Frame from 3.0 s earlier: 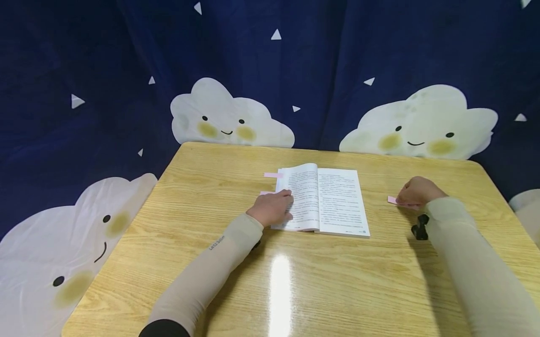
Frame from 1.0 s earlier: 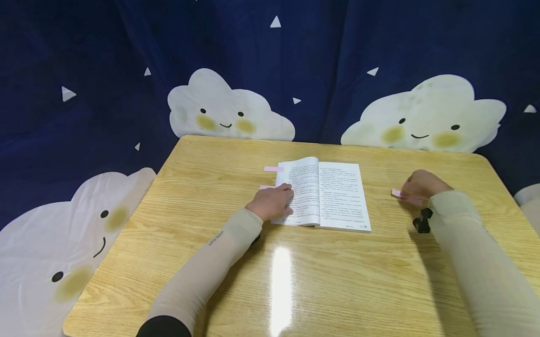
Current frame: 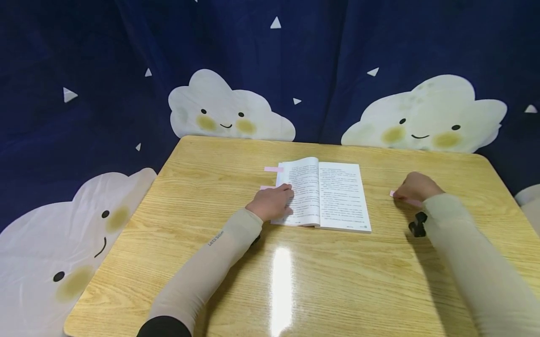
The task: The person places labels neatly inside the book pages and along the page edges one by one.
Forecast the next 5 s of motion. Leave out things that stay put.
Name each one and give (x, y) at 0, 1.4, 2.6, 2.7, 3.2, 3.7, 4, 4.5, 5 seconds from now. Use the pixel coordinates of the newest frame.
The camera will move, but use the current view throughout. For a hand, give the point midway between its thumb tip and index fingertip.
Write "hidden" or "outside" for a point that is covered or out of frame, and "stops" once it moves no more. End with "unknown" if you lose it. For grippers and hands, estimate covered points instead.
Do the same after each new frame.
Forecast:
pink sticky label: hidden hidden (396, 196) (396, 195) (388, 186) (369, 176) (361, 176) stops
right hand: (401, 199) (403, 198) (403, 200) (402, 200) (391, 186) (371, 176) (363, 175) stops

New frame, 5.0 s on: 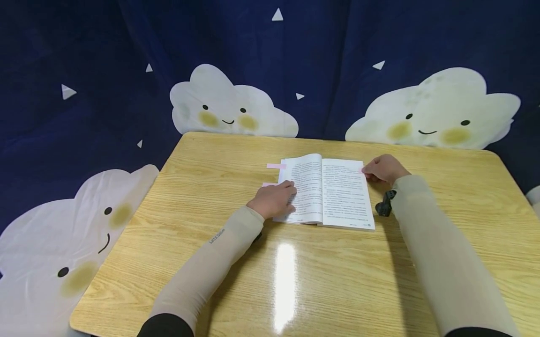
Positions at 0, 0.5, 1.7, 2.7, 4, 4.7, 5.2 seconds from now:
pink sticky label: (363, 171) (363, 171) hidden (374, 174) stops
right hand: (365, 173) (367, 173) (365, 174) (381, 180) (422, 193) (418, 194) (417, 197)

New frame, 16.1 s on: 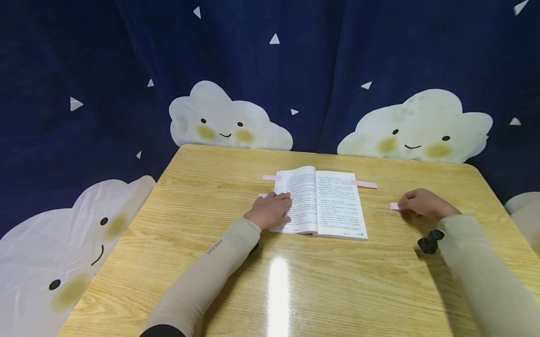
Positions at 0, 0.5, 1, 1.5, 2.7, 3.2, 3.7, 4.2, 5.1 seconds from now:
pink sticky label: (396, 206) (388, 201) (369, 197) (361, 199) (360, 202) (358, 202) hidden hidden (369, 202)
right hand: (401, 208) (390, 203) (375, 199) (365, 201) (366, 201) (358, 205) (360, 204) (357, 206) (391, 193)

